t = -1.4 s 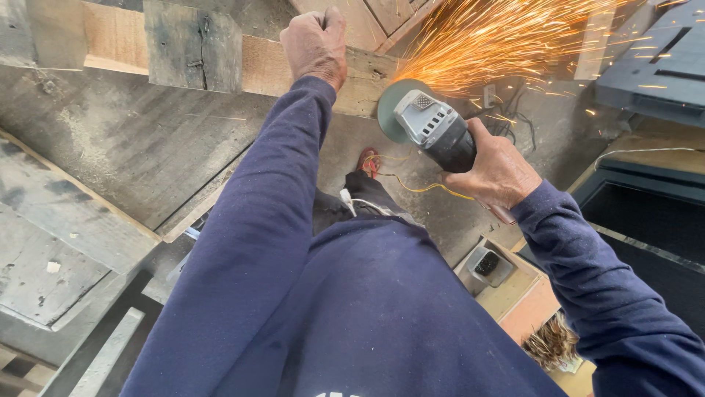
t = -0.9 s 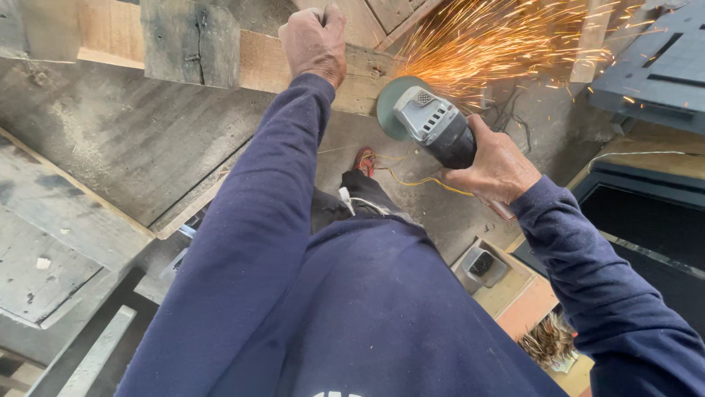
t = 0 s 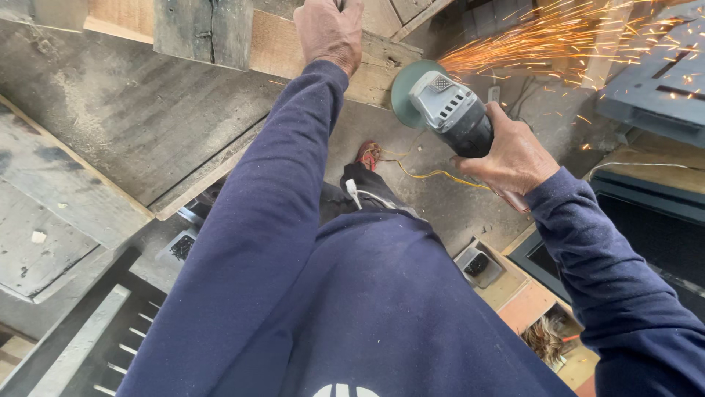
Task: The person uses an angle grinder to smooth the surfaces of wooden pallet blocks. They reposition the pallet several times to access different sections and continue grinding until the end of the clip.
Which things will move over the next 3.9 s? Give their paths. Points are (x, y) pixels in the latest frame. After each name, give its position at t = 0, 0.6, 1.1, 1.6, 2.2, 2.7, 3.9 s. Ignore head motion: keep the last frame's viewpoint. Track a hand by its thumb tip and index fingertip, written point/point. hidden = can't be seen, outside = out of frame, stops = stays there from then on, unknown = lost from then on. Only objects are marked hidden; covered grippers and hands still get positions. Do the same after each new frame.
angle grinder: (454, 114) (458, 101) (466, 93) (477, 99) (454, 85) (448, 87) (441, 80)
left hand: outside/(349, 23) outside/(350, 25) outside/(353, 24) outside/(340, 29) outside/(343, 29) (332, 0)/(327, 31) outside/(304, 27)
right hand: (461, 164)/(480, 122) (463, 153)/(483, 106) (470, 146)/(493, 106) (477, 150)/(503, 112) (458, 139)/(484, 98) (463, 142)/(486, 100) (457, 127)/(477, 73)

